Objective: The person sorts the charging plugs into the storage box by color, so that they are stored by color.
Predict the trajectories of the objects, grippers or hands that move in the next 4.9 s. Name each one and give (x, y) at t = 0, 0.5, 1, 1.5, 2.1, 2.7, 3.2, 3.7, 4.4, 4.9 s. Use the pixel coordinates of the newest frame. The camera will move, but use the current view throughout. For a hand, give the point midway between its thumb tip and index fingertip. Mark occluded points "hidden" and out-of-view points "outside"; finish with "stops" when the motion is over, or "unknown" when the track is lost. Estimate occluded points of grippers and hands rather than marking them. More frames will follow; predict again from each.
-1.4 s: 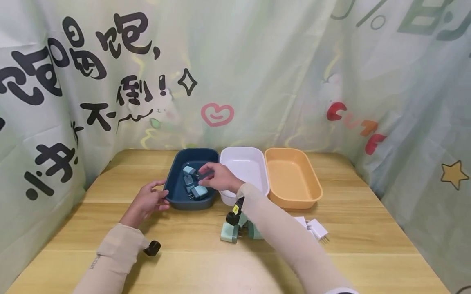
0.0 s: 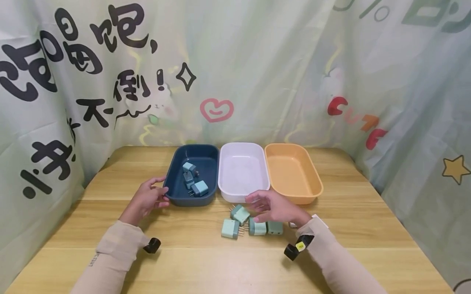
mint green charging plug: (258, 227) (258, 227) (257, 226) (258, 226) (257, 223) (258, 218) (256, 211) (254, 204) (251, 193) (249, 184)
right hand: (253, 211) (262, 220) (260, 226) (260, 228) (260, 225) (261, 220) (261, 216) (259, 208) (256, 196) (253, 186)

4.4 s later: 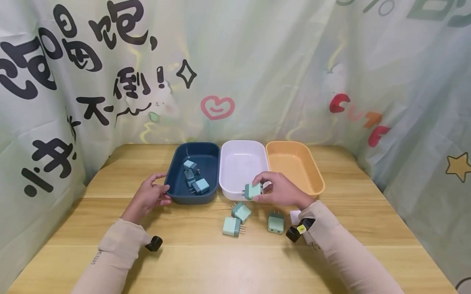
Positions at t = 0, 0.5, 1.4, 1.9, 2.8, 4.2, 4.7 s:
mint green charging plug: (252, 191) (250, 182) (248, 171) (246, 165) (242, 162) (239, 185) (239, 185)
right hand: (257, 195) (254, 184) (251, 171) (249, 166) (246, 163) (255, 172) (262, 189)

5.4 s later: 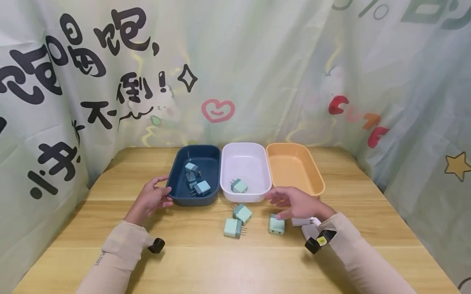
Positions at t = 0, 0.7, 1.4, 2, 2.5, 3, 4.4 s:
mint green charging plug: (277, 225) (277, 225) (277, 223) (275, 221) (272, 217) (269, 209) (259, 188)
right hand: (275, 210) (283, 220) (280, 227) (279, 224) (275, 220) (272, 211) (263, 190)

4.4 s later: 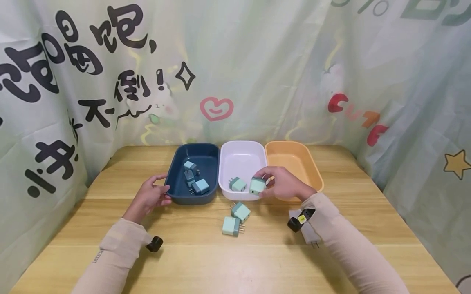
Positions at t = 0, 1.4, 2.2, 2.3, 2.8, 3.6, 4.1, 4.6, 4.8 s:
mint green charging plug: (257, 186) (250, 173) (247, 166) (247, 166) (247, 165) (248, 176) stops
right hand: (261, 188) (255, 175) (250, 168) (250, 168) (250, 165) (253, 164) (256, 170) (254, 180) (253, 185)

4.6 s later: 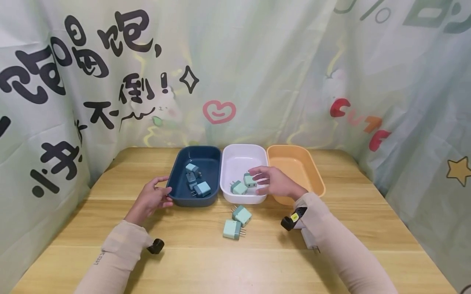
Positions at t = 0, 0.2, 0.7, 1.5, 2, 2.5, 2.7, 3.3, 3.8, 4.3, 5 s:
mint green charging plug: (242, 215) (242, 215) (242, 215) (242, 215) (243, 218) (244, 220) (246, 220) (246, 217) (245, 209) (245, 199) (243, 187)
right hand: (255, 184) (254, 189) (253, 200) (248, 222) (247, 222) (248, 222) (250, 223) (250, 220) (248, 212) (249, 201) (247, 190)

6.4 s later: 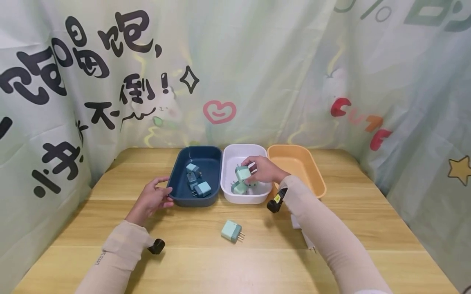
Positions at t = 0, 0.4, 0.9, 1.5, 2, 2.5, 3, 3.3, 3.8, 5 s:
mint green charging plug: (244, 173) (243, 170) (241, 167) (241, 167) (231, 171) stops
right hand: (247, 176) (248, 172) (246, 170) (244, 170) (246, 168) (248, 175) (245, 188) (243, 198) (238, 222) (237, 227)

